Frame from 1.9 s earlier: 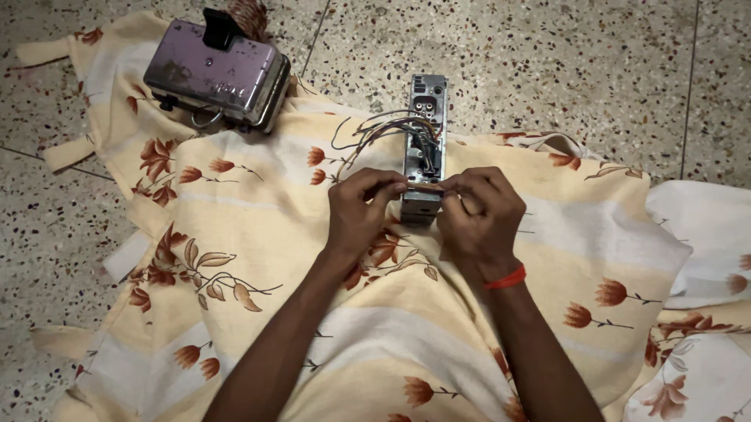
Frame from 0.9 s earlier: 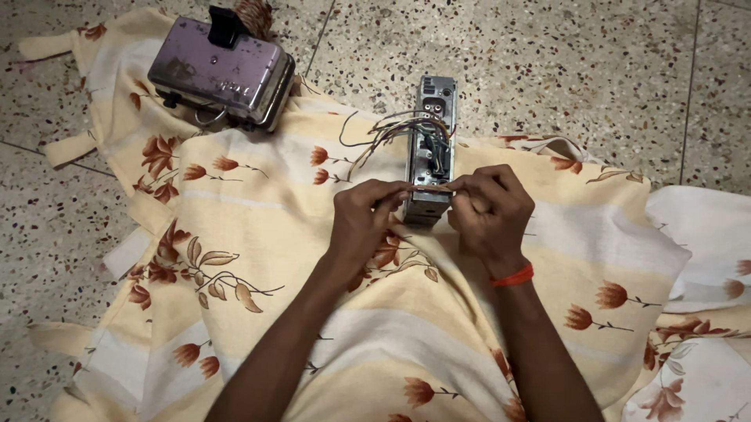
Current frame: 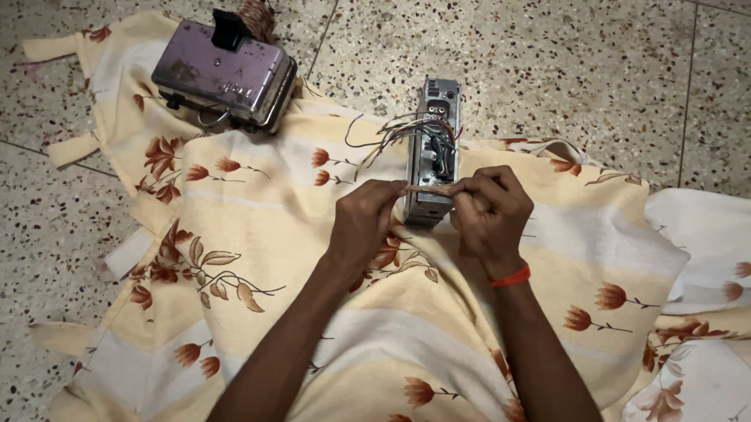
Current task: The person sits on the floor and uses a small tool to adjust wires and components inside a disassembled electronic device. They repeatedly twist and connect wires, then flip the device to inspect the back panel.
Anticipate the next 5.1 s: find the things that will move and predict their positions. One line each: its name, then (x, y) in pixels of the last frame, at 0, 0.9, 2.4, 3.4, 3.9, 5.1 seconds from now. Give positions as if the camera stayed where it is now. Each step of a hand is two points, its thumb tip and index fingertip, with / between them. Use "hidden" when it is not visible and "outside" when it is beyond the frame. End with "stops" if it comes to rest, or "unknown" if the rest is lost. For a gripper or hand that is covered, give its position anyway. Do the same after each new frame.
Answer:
brown cleaning cloth: (453, 197) (427, 197) (425, 192) (423, 192) (431, 191) (433, 189)
right hand: (465, 192)/(459, 186) (437, 193)/(432, 177) (427, 193)/(428, 181) (425, 193)/(428, 184) (438, 191)/(436, 181) (440, 191)/(441, 182)

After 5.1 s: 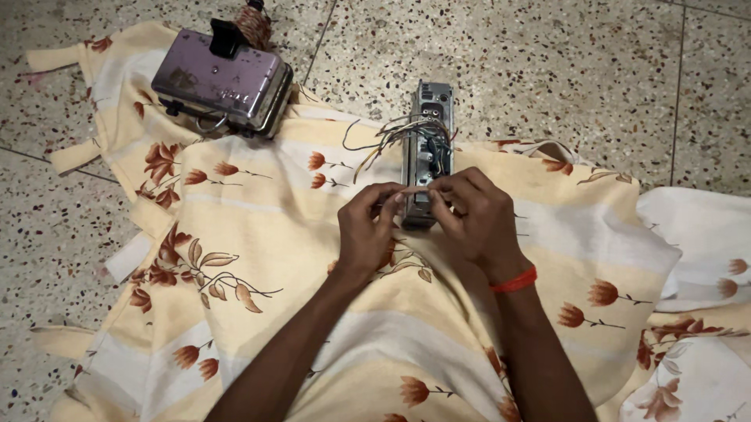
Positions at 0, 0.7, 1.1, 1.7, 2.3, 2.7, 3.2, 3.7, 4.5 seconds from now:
left hand: (398, 196)/(399, 188) (403, 194)/(406, 183) (402, 194)/(403, 184) (406, 193)/(405, 185) (399, 192)/(401, 189) (395, 192)/(397, 190) (395, 187)/(396, 186) (387, 186)/(391, 185) (383, 187)/(388, 184)

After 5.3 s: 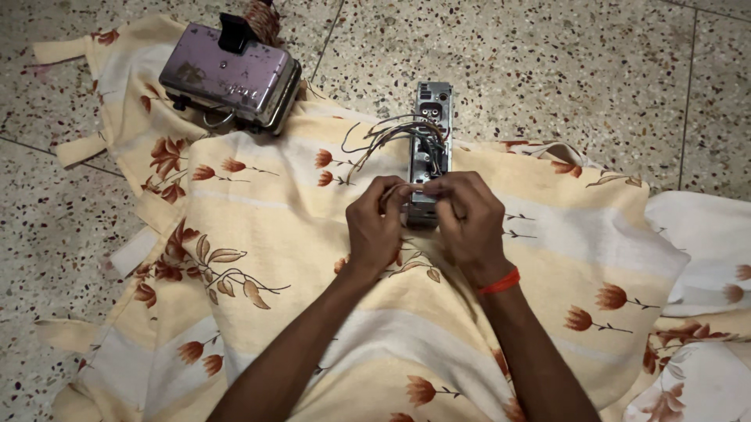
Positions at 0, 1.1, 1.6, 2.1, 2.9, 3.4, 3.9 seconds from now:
brown cleaning cloth: (421, 189) (442, 228) (441, 234) (440, 236) (441, 235) (435, 235) (429, 235)
right hand: (448, 198)/(433, 185) (457, 195)/(441, 183) (432, 191)/(428, 178) (444, 193)/(436, 183) (450, 192)/(445, 187) (445, 198)/(441, 191) (432, 203)/(424, 185)

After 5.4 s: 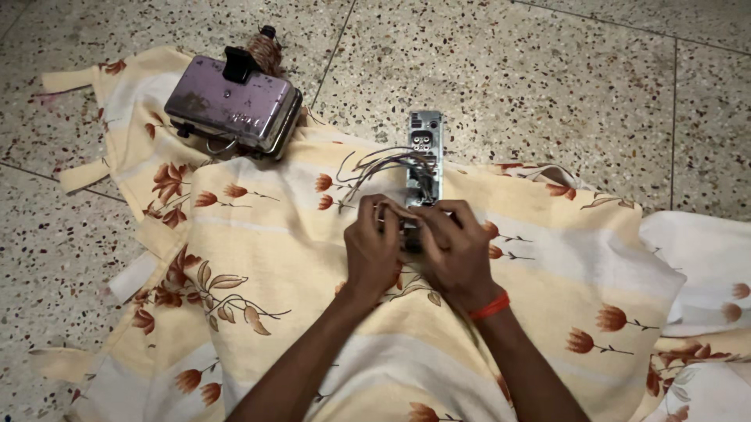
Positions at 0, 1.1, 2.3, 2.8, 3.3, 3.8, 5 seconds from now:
brown cleaning cloth: (408, 216) (420, 215) (427, 251) (428, 253) (424, 251) (427, 218) (422, 212)
left hand: (390, 207)/(388, 200) (403, 216)/(406, 206) (413, 213)/(411, 208) (407, 217)/(411, 203) (399, 209)/(398, 207) (409, 217)/(410, 207) (411, 212)/(410, 203)
right hand: (424, 227)/(420, 212) (433, 220)/(432, 208) (437, 217)/(433, 208) (429, 217)/(432, 207) (432, 220)/(427, 207) (441, 223)/(437, 211) (434, 222)/(430, 203)

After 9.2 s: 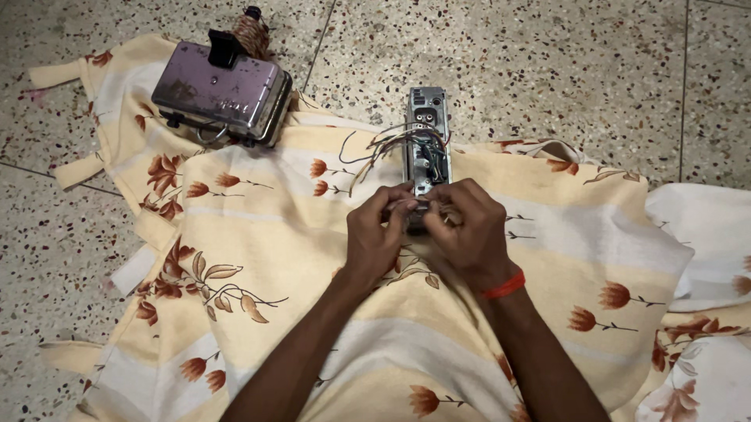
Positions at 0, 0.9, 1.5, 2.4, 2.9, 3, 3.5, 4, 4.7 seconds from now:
brown cleaning cloth: (425, 204) (426, 202) (425, 202) (468, 224) (444, 178) (444, 182) (448, 185) (453, 173) (461, 169)
left hand: (408, 200)/(409, 195) (405, 202)/(407, 195) (405, 201)/(409, 191) (447, 225)/(410, 168) (427, 214)/(405, 162) (425, 212)/(408, 163) (432, 220)/(416, 169) (440, 227)/(407, 172) (444, 221)/(424, 165)
right hand: (434, 206)/(435, 196) (443, 205)/(437, 197) (439, 205)/(435, 195) (492, 180)/(501, 168) (435, 195)/(442, 157) (442, 225)/(444, 161) (459, 212)/(462, 171) (455, 202)/(454, 169) (451, 181)/(462, 171)

